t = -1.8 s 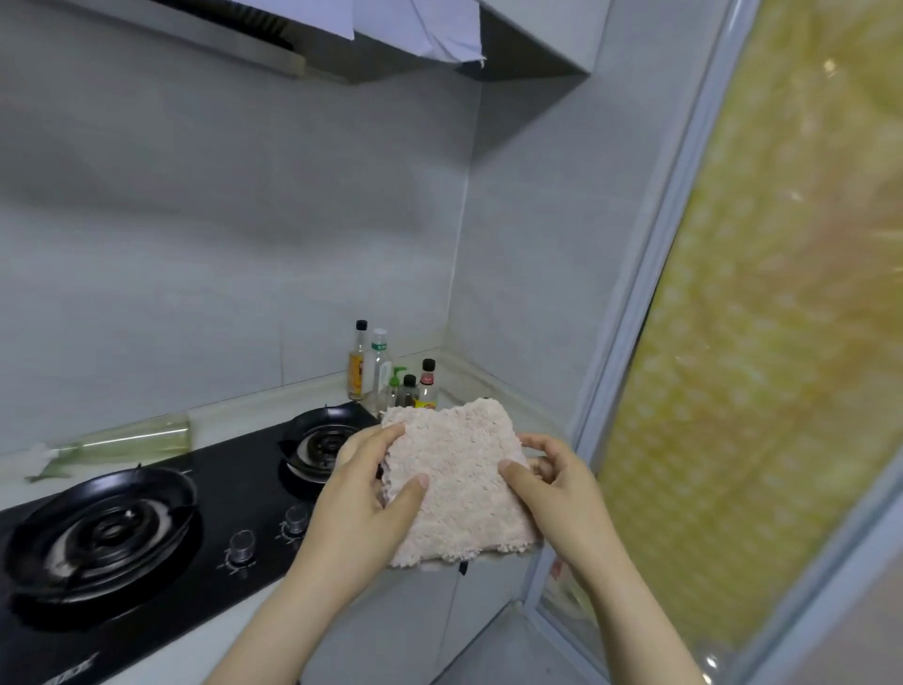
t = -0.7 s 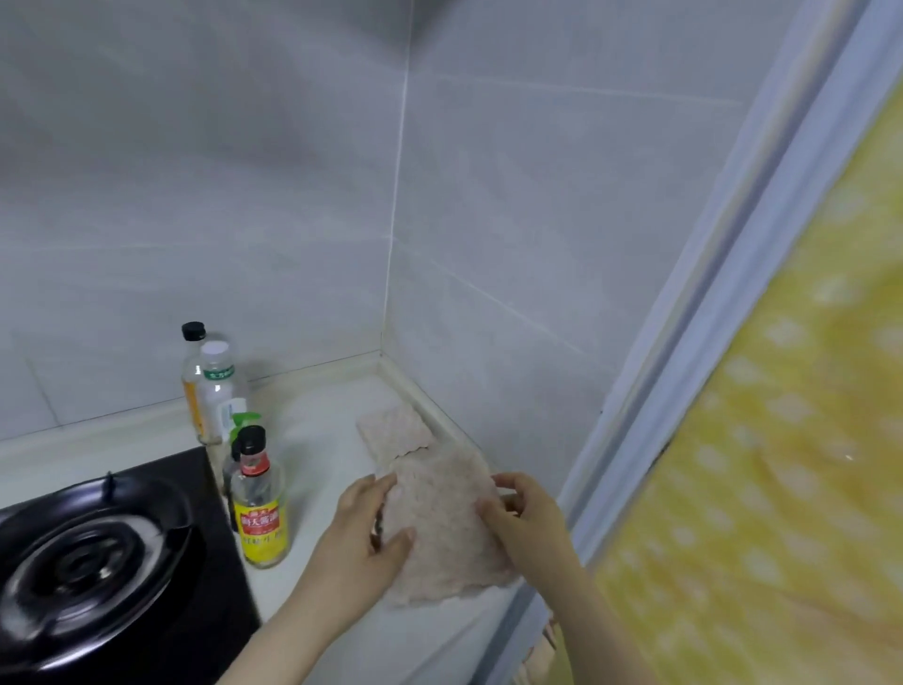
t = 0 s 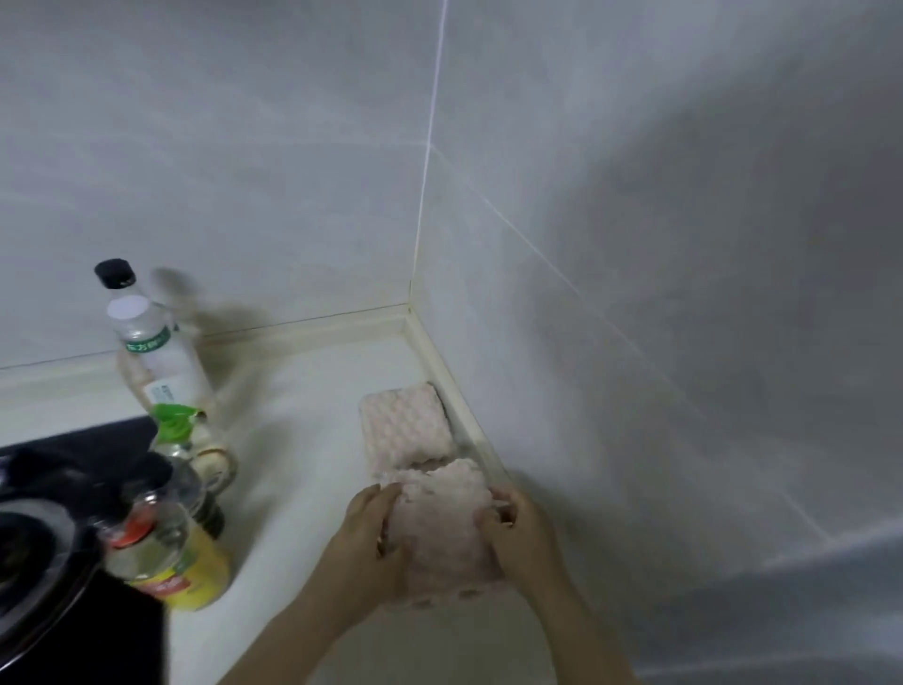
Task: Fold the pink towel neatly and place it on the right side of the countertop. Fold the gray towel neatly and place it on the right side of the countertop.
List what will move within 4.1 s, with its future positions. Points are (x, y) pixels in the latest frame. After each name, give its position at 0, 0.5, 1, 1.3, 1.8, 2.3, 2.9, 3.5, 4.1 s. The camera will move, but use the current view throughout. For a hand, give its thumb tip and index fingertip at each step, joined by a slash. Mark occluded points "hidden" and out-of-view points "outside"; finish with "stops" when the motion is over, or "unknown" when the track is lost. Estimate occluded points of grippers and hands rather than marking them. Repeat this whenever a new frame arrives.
left hand: (406, 540)/(398, 480) (398, 524)/(383, 484) (171, 584)/(168, 522) unknown
right hand: (482, 517)/(480, 502) (460, 505)/(458, 479) (248, 506)/(237, 476) outside unknown

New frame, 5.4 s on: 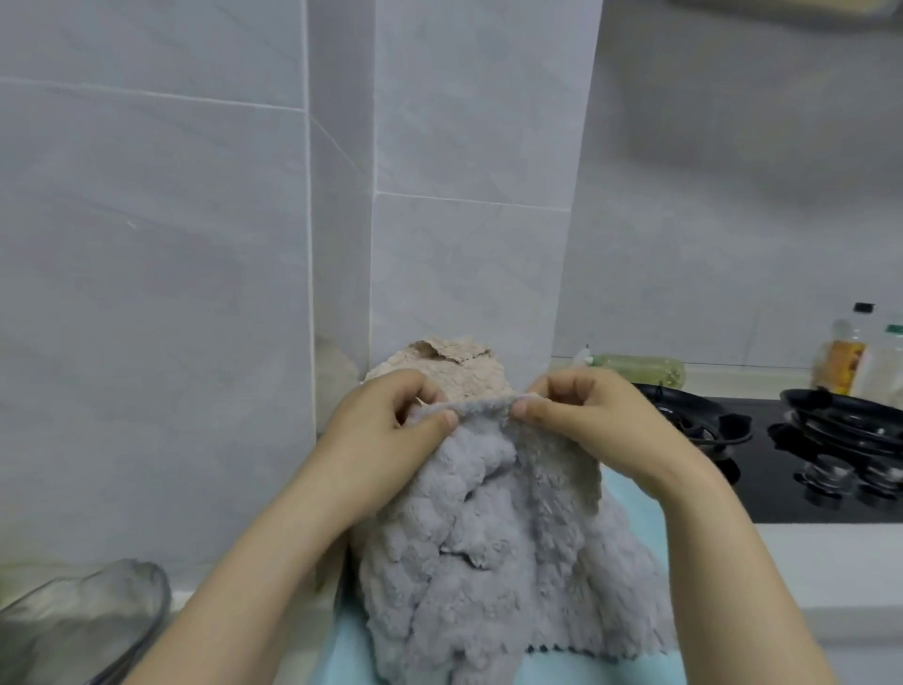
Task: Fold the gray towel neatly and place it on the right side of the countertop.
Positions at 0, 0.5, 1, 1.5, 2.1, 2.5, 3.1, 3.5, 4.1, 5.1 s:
gray towel: (459, 523) (508, 445) (504, 464) (503, 484) (507, 507) (504, 509) (477, 495) (466, 471) (484, 504) (472, 527)
left hand: (462, 408)/(445, 418) (428, 365)/(421, 383) (458, 374)/(440, 346) (441, 367)/(444, 361) (443, 361)/(453, 366) (446, 357)/(462, 362) (424, 344)/(428, 355) (397, 316)/(405, 324) (426, 328)/(430, 326) (471, 350)/(470, 337)
right hand: (508, 402)/(521, 423) (599, 334)/(608, 365) (565, 349)/(558, 352) (508, 374)/(517, 374) (482, 363)/(493, 368) (476, 353)/(493, 372) (494, 360)/(534, 390) (533, 313)/(560, 331) (524, 337)/(531, 309) (479, 357)/(492, 352)

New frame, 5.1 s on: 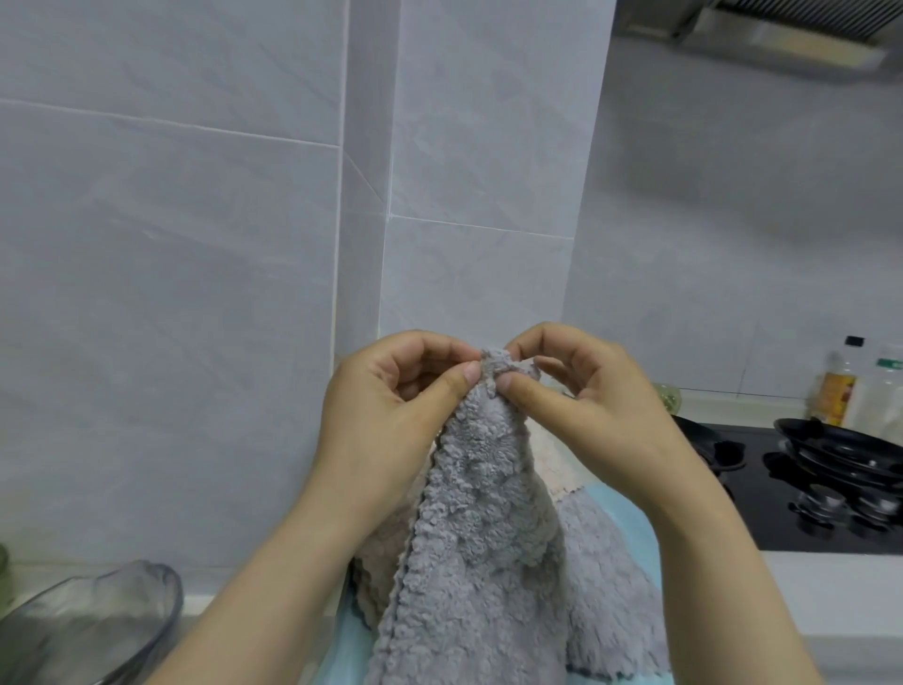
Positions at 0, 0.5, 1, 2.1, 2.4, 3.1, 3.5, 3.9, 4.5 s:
gray towel: (480, 537) (533, 519) (531, 507) (556, 485) (558, 460) (520, 474) (465, 493) (465, 497) (462, 502)
left hand: (482, 370)/(482, 358) (538, 441)/(512, 421) (531, 438)/(505, 418) (461, 418)/(443, 413) (445, 389)/(407, 426) (437, 381)/(439, 399) (433, 374)/(444, 394) (440, 372)/(450, 386) (457, 386)/(457, 393)
right hand: (490, 377)/(501, 373) (557, 327)/(578, 332) (633, 306)/(656, 321) (705, 336)/(723, 361) (701, 351)/(719, 381) (581, 348)/(605, 372) (470, 384)/(482, 397) (473, 380)/(482, 391) (455, 410)/(451, 395)

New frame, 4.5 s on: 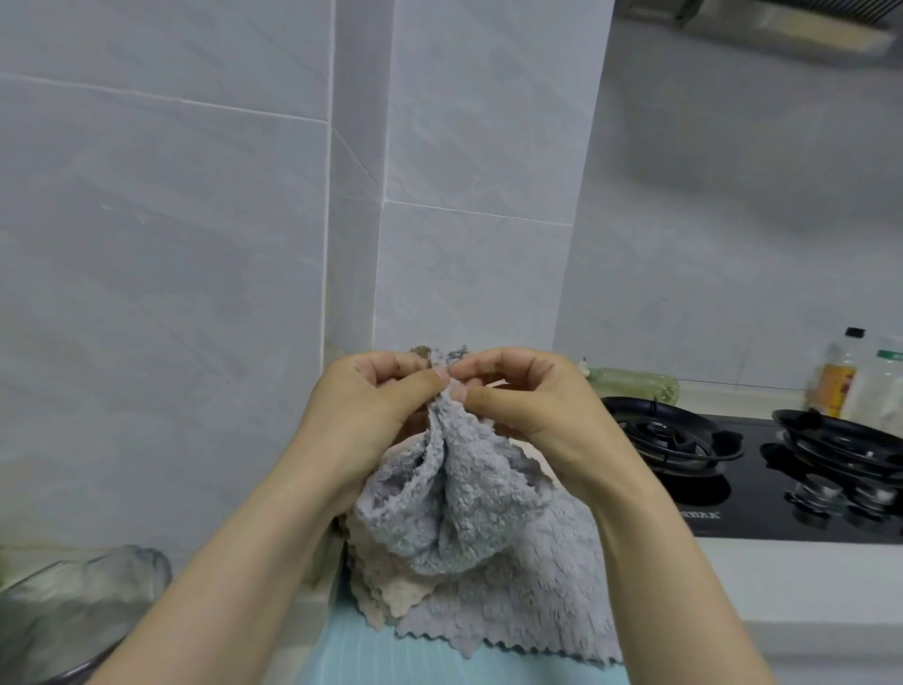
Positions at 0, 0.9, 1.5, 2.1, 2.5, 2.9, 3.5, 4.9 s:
gray towel: (454, 487) (470, 424) (481, 406) (489, 388) (680, 190) outside outside outside
left hand: (451, 371)/(450, 378) (408, 341)/(397, 334) (437, 346)/(434, 312) (453, 351)/(433, 284) (692, 25)/outside outside outside outside
right hand: (448, 395)/(444, 380) (505, 329)/(540, 390) (528, 320)/(507, 366) (538, 325)/(533, 313) (797, 45)/(777, 46) outside outside outside

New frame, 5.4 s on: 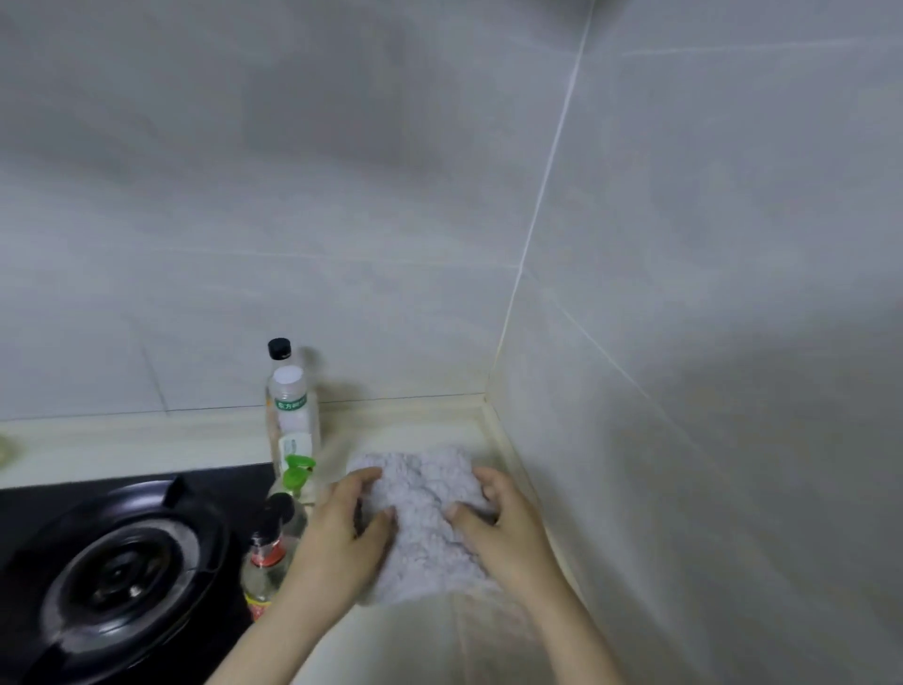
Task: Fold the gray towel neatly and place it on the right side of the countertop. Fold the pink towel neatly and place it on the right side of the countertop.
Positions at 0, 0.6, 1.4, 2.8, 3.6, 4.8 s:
gray towel: (420, 523) (384, 460) (384, 460) hidden hidden hidden
left hand: (390, 508)/(384, 464) (364, 437)/(353, 415) (369, 426)/(357, 392) unknown
right hand: (449, 511)/(458, 484) (418, 433)/(434, 409) (415, 425)/(414, 401) unknown

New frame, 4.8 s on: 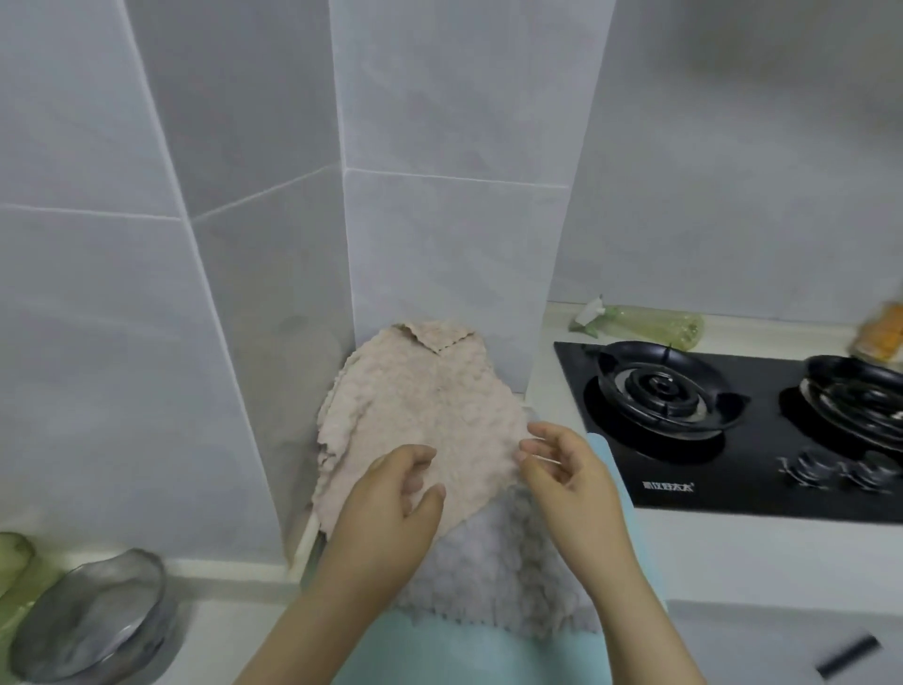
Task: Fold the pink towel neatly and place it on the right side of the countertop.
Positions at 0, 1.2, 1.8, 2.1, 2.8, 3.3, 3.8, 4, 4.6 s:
pink towel: (430, 424) (421, 418) (452, 412) (472, 432) (471, 442) (460, 443) (465, 455) (468, 457) (467, 481)
left hand: (435, 478)/(439, 445) (435, 469)/(424, 484) (420, 449)/(431, 465) (403, 418)/(405, 434) (422, 434)/(416, 433) (436, 443)/(432, 422) (428, 426)/(439, 446) (417, 425)/(431, 445) (428, 436)/(440, 458)
right hand: (522, 455)/(524, 427) (491, 478)/(482, 441) (532, 414)/(529, 428) (585, 399)/(578, 419) (562, 411)/(546, 413) (492, 459)/(478, 417) (462, 444)/(480, 453) (457, 445)/(471, 455) (447, 434)/(464, 452)

